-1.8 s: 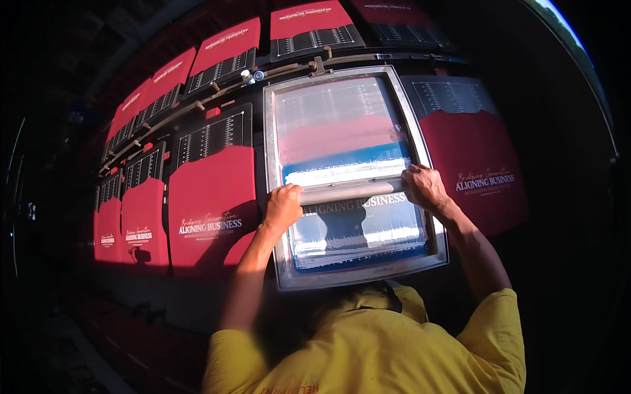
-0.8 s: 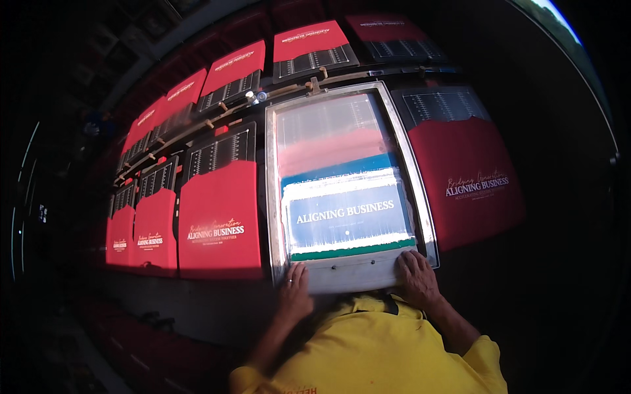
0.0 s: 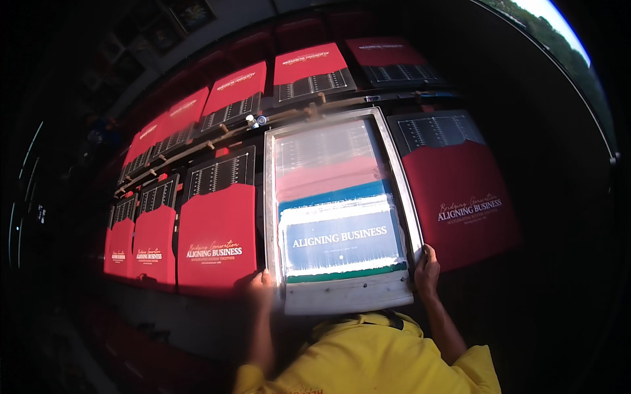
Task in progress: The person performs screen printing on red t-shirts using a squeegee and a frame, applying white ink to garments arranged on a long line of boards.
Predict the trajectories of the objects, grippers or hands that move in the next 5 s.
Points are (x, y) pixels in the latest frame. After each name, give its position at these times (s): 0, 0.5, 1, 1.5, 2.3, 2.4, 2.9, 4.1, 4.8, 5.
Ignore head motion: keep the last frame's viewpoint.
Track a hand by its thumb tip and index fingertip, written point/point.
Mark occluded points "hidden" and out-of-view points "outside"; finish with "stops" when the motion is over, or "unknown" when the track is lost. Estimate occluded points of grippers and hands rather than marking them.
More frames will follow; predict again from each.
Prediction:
metal screen printing frame with blue stencil: (335, 200) (342, 202) (419, 191) (459, 181) (454, 180) (455, 178) (456, 181) stops
metal squeegee with green blade: (347, 292) (347, 292) (347, 292) (347, 292) (347, 292) (347, 292) (347, 292) (475, 243) (461, 218) (460, 197)
left hand: (264, 270)/(265, 280) (260, 265)/(265, 276) (344, 268)/(347, 277) (401, 251)/(400, 255) (400, 250)/(404, 255) (400, 249)/(401, 254) (402, 254)/(403, 256) (441, 261)/(445, 251) (429, 230)/(433, 219) (423, 207)/(426, 199)
right hand: (426, 254)/(426, 246) (427, 253)/(427, 244) (496, 237)/(493, 229) (517, 225)/(514, 220) (514, 223)/(511, 217) (514, 223)/(512, 217) (513, 224)/(510, 218) (513, 238)/(509, 230) (503, 211)/(502, 208) (500, 191)/(499, 189)

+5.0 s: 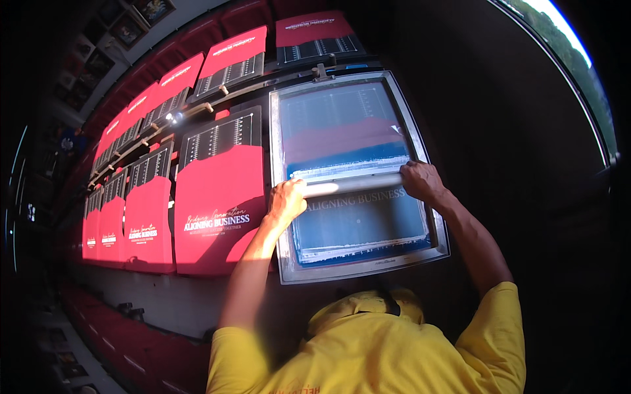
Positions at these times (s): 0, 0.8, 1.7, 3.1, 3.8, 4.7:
metal screen printing frame with blue stencil: (351, 167) (351, 167) (351, 167) (315, 169) (200, 301) (166, 358)
metal squeegee with green blade: (352, 184) (356, 213) (356, 245) (272, 337) stops
left hand: (297, 196)/(301, 188) (302, 221)/(306, 210) (307, 276)/(314, 257) (226, 262)/(238, 266) (212, 388)/(219, 381) outside
right hand: (408, 178)/(408, 176) (412, 203)/(410, 199) (414, 255)/(412, 243) (419, 218)/(413, 216) (269, 269)/(268, 264) (184, 289)/(187, 286)

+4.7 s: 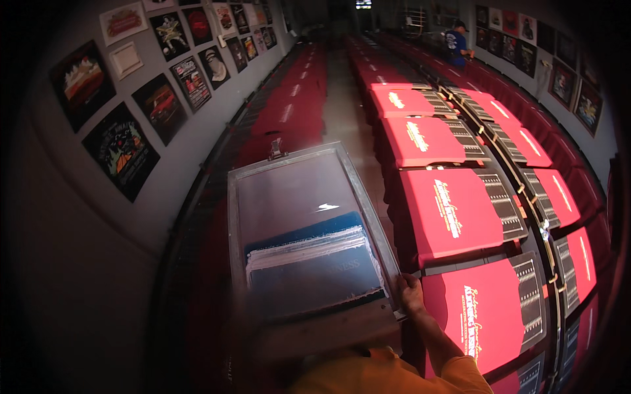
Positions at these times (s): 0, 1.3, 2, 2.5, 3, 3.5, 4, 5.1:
metal screen printing frame with blue stencil: (304, 241) (197, 299) (177, 304) (194, 251) (194, 208) (208, 184) (241, 133) (292, 67)
left hand: (229, 314)/(237, 316) outside outside (183, 352)/(192, 345) (181, 245)/(191, 248) (200, 203)/(209, 210) (231, 150)/(236, 159) (260, 93)/(260, 100)
right hand: (398, 278)/(397, 276) (301, 240)/(300, 244) (264, 229)/(264, 234) (262, 214)/(263, 221) (269, 201)/(271, 209) (276, 194)/(277, 203) (296, 157)/(294, 164) (333, 80)/(334, 84)

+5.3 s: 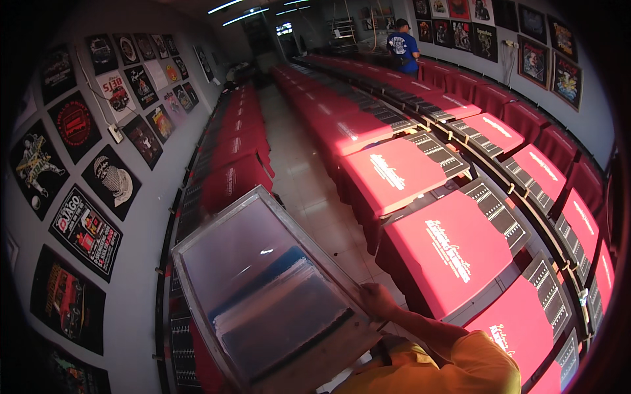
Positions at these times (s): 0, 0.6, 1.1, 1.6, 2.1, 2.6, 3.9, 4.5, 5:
metal screen printing frame with blue stencil: (268, 291) (258, 183) (249, 141) (252, 120) (250, 107) (253, 98) (246, 90) (240, 90) (238, 95)
left hand: (221, 373)/(224, 369) (221, 231)/(226, 235) (219, 185)/(221, 189) (227, 146)/(231, 149) (235, 122)/(237, 124) (238, 113)/(239, 116) (240, 99)/(241, 100) (245, 93)/(246, 94) (247, 94)/(248, 95)
right hand: (360, 291)/(360, 290) (317, 184)/(318, 190) (296, 141)/(297, 145) (290, 120)/(291, 122) (282, 108)/(283, 110) (280, 97)/(281, 98) (267, 86)/(268, 87) (257, 86)/(258, 87) (250, 90)/(251, 92)

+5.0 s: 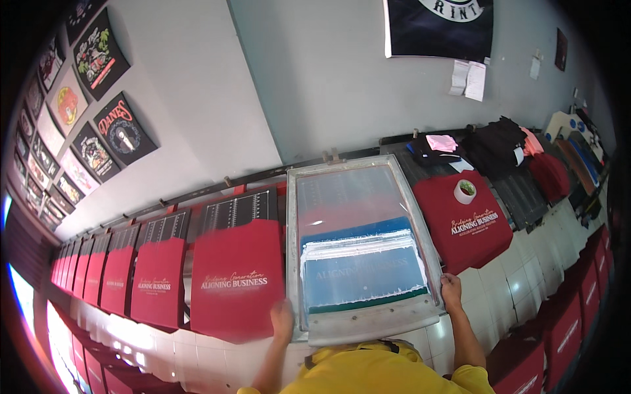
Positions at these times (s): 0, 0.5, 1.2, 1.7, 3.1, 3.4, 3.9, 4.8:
metal squeegee with green blade: (373, 319) (373, 319) (373, 319) (373, 319) (373, 319) (373, 312) (372, 300) (364, 245)
left hand: (287, 300)/(293, 306) (292, 296)/(298, 305) (291, 298)/(292, 301) (290, 298)/(290, 301) (292, 307)/(291, 307) (333, 338)/(339, 343) (370, 323)/(380, 330) (372, 323)/(376, 332)
right hand: (443, 276)/(441, 276) (440, 263)/(438, 263) (436, 266)/(436, 265) (433, 266)/(434, 270) (435, 257)/(435, 252) (403, 316)/(394, 298) (397, 296)/(393, 288) (383, 242)/(379, 235)

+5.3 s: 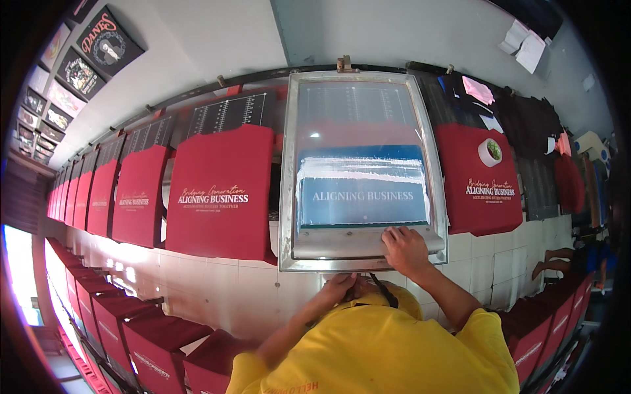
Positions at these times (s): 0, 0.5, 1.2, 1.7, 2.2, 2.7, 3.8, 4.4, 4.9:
metal screen printing frame with blue stencil: (361, 163) (363, 162) (363, 162) (363, 162) (363, 162) (363, 162) (359, 163) (329, 163) (237, 178)
metal squeegee with green blade: (363, 240) (363, 236) (356, 247) (357, 185) (355, 237) (360, 201) (360, 256) stops
left hand: (355, 275)/(360, 281) (308, 250)/(314, 238) (306, 249)/(314, 238) (302, 188)/(308, 182) (304, 234)/(312, 224) (305, 207)/(311, 200) (278, 227)/(279, 229) (238, 232)/(241, 228) (172, 237)/(176, 235)
right hand: (389, 248)/(388, 240) (418, 244)/(416, 231) (420, 245)/(418, 236) (420, 186)/(419, 184) (419, 232)/(418, 224) (425, 206)/(423, 202) (444, 218)/(442, 220) (429, 230)/(422, 236) (326, 241)/(327, 243)

